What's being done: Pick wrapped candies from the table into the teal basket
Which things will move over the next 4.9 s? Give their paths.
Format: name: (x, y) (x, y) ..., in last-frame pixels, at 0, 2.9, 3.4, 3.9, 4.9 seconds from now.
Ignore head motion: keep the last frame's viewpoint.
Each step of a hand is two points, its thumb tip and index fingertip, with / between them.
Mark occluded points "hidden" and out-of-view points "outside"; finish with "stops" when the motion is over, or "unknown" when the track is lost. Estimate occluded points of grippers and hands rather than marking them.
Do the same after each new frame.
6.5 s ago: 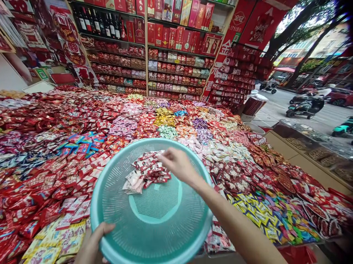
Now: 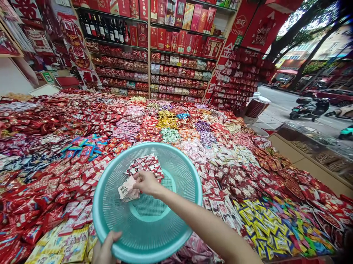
teal plastic mesh basket: (147, 202) hidden (140, 201) (109, 195) (118, 197)
pale pink candy packet with black lettering: (127, 188) (141, 184) (122, 183) (95, 183) (103, 184)
right hand: (134, 189)/(132, 181) (141, 192)/(143, 181) (178, 156)/(179, 153) (194, 183)/(186, 175) (189, 184)/(191, 184)

